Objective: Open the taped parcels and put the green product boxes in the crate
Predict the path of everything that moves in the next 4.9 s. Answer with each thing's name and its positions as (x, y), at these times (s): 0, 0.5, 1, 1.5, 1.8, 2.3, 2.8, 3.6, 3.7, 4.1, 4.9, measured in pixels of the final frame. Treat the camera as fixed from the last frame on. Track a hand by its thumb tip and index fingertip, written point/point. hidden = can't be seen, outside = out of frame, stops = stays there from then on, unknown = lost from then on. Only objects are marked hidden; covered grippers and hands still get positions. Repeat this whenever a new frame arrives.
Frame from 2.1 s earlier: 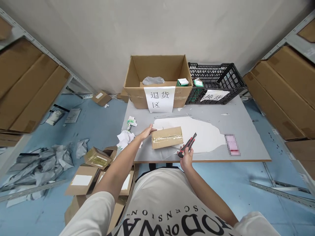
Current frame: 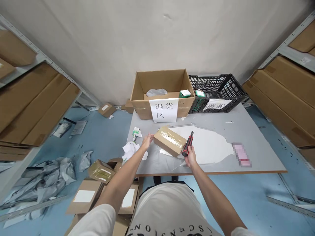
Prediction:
red and black utility knife: (188, 144) (188, 137) (193, 150) (192, 148) (192, 148) (193, 147) (193, 150) (197, 151) (197, 151) (195, 148) (192, 144)
right hand: (189, 145)/(188, 145) (188, 138)/(188, 138) (193, 151)/(191, 148) (192, 149)/(191, 145) (192, 149)/(191, 145) (194, 149)/(191, 145) (195, 152)/(192, 147) (200, 156)/(198, 151) (201, 156)/(199, 151) (198, 152)/(197, 146) (194, 147)/(193, 143)

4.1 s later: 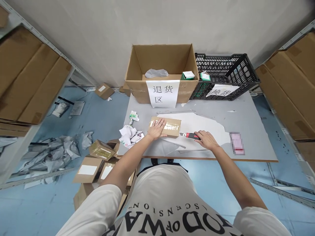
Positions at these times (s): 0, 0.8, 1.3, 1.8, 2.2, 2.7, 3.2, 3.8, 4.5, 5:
red and black utility knife: (192, 136) (190, 131) (190, 130) (191, 130) (190, 128) (189, 125) (205, 126) (208, 135) (198, 136) (198, 136)
right hand: (195, 140)/(194, 134) (191, 135)/(190, 130) (192, 135)/(192, 130) (192, 135)/(192, 130) (192, 133)/(192, 128) (192, 130)/(192, 125) (207, 132)/(209, 128) (206, 140)/(213, 138) (166, 124)/(164, 115) (161, 123)/(158, 117)

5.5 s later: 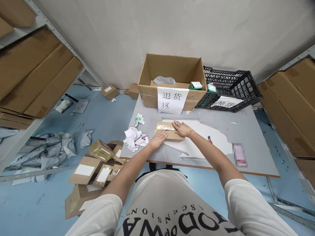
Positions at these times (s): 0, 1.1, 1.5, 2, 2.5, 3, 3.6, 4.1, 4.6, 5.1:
right hand: (173, 132)/(172, 124) (176, 127)/(174, 124) (161, 128)/(157, 124) (158, 128)/(155, 126) (161, 127)/(158, 124) (182, 133)/(180, 126) (185, 129)/(183, 127) (185, 121)/(185, 122) (172, 134)/(171, 125) (171, 138)/(167, 135)

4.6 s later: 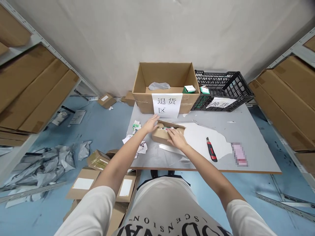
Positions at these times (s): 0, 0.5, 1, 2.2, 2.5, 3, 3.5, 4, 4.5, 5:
left hand: (159, 125)/(160, 117) (157, 123)/(158, 125) unknown
right hand: (169, 139)/(168, 130) (169, 143)/(165, 140) (171, 152)/(165, 146) (176, 134)/(178, 134) (186, 133)/(183, 134) (186, 133)/(185, 132) (178, 134)/(173, 130) (176, 135)/(175, 130) (178, 132)/(177, 130) (179, 132)/(178, 131)

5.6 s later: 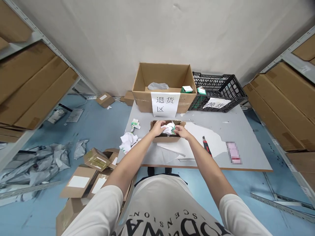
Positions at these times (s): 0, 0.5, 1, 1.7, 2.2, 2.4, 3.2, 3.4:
crumpled white and green packing paper: (169, 128) (166, 125) (132, 132) (141, 131) (137, 131) stops
green product box: (169, 127) (169, 127) (169, 127) (169, 127) (163, 130) (163, 130) (161, 131) (161, 132)
left hand: (166, 128)/(166, 123) (166, 127)/(165, 125) (132, 132)/(131, 131) (144, 131)/(141, 124) (163, 137)/(159, 128) (163, 137)/(157, 126) (163, 138)/(154, 124) (163, 139)/(154, 124)
right hand: (172, 130)/(174, 131) (172, 127)/(170, 128) (175, 129)/(173, 129) (171, 143)/(171, 135) (173, 134)/(172, 133) (173, 133)/(170, 131) (172, 134)/(169, 129) (172, 135)/(168, 129)

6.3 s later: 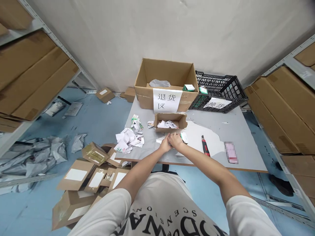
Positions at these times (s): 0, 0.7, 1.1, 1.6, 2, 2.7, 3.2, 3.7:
pale green bottle: hidden (175, 138) (175, 138) hidden hidden (176, 138) (179, 136) (182, 134)
right hand: (172, 140)/(170, 137) (182, 144)/(185, 133) (182, 140)/(182, 135) (175, 143)/(176, 133) (177, 141)/(176, 131) (177, 139)/(178, 132) (185, 135)/(183, 128) (189, 132)/(188, 125)

